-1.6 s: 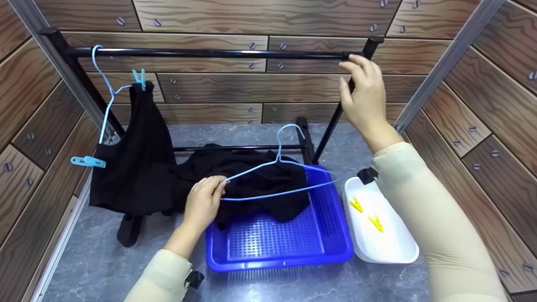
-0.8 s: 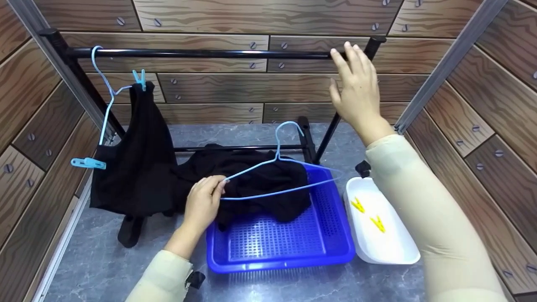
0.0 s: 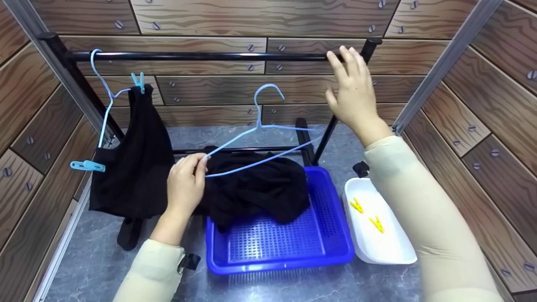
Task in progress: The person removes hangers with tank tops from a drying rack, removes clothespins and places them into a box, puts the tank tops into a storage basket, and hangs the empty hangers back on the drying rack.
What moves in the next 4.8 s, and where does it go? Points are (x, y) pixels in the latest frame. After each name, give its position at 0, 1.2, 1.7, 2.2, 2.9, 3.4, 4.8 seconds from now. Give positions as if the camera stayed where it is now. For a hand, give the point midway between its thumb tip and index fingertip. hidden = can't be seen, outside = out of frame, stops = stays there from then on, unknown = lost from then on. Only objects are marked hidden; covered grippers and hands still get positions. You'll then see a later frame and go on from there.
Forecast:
light blue wire hanger: (259, 128) (291, 83) (304, 85) (308, 95) (312, 97) stops
left hand: (217, 162) (255, 131) (272, 135) (280, 145) (283, 147) (280, 153) (216, 155)

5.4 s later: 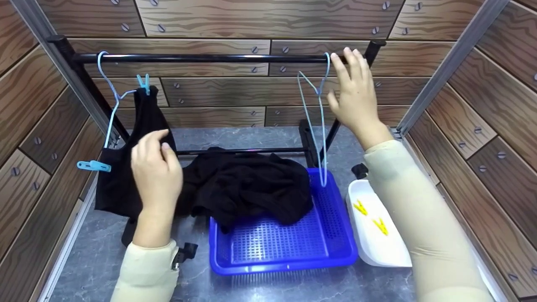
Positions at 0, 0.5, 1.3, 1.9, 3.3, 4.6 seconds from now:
light blue wire hanger: (118, 100) (118, 100) (118, 100) (118, 100) (123, 95) (148, 86)
black tank top: (128, 168) (128, 168) (128, 168) (128, 168) (153, 161) (159, 160)
blue clothespin: (144, 84) (144, 84) (144, 84) (144, 84) (145, 78) (181, 67)
blue clothespin: (94, 166) (94, 166) (94, 166) (94, 166) (98, 158) (105, 160)
left hand: (178, 143) (137, 146) (98, 160) (115, 172) (129, 168) (139, 171)

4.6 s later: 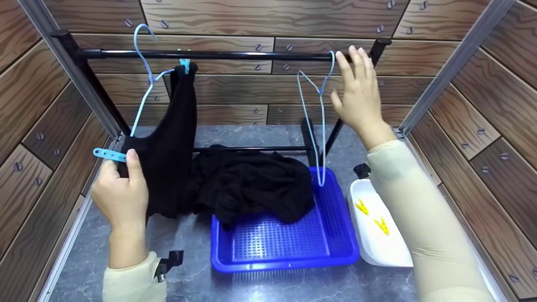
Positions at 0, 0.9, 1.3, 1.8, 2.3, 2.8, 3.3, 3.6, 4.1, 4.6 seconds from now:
light blue wire hanger: (152, 82) (213, 96) (235, 103) (247, 96) (240, 107) (244, 125) (264, 142) (267, 153) (274, 163) (277, 161)
black tank top: (169, 155) (202, 163) (219, 166) (235, 168) (243, 175) (246, 185) (253, 190) (255, 195) (259, 197) (262, 197)
blue clothespin: (185, 64) (261, 81) (285, 88) (303, 80) (306, 90) (308, 114) (320, 145) (320, 163) (313, 176) (316, 174)
blue clothespin: (110, 155) (143, 157) (160, 157) (171, 155) (177, 163) (186, 171) (199, 171) (202, 174) (212, 177) (215, 175)
left hand: (142, 167) (172, 172) (188, 174) (201, 171) (204, 179) (210, 185) (216, 189) (218, 193) (224, 195) (227, 192)

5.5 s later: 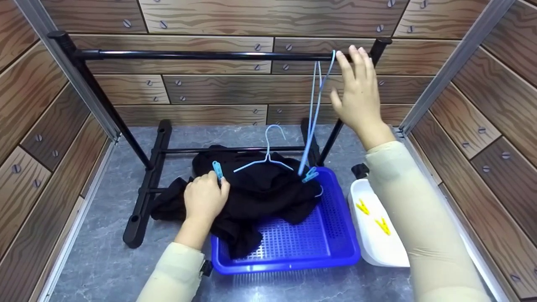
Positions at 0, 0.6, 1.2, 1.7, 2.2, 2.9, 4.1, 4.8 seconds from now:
blue clothespin: (310, 175) (310, 175) (319, 172) stops
right hand: (342, 78) (342, 78) (342, 77) (342, 77) (350, 81) (342, 121) (327, 164) (326, 167)

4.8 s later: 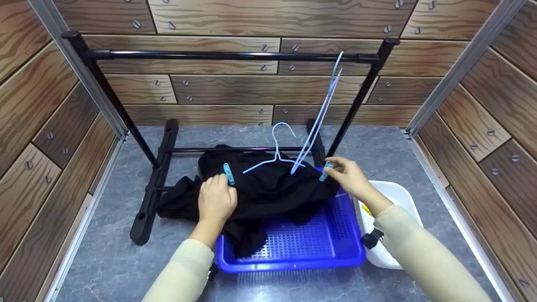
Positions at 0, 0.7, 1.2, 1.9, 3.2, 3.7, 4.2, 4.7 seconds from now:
blue clothespin: (326, 171) (327, 170) (327, 171) (330, 167) (373, 169) (382, 180) (381, 200) (380, 214)
right hand: (331, 168) (334, 166) (335, 166) (339, 162) (378, 164) (384, 176) (380, 197) (380, 211)

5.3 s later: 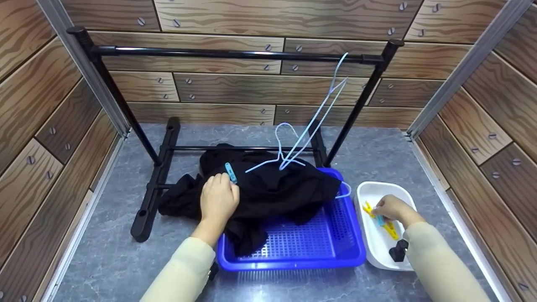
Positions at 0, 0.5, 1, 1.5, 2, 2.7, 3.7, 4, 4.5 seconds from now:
right hand: (380, 215) (382, 214) (383, 213) (385, 208) (387, 203) (380, 192) (338, 169) (320, 164) (285, 159)

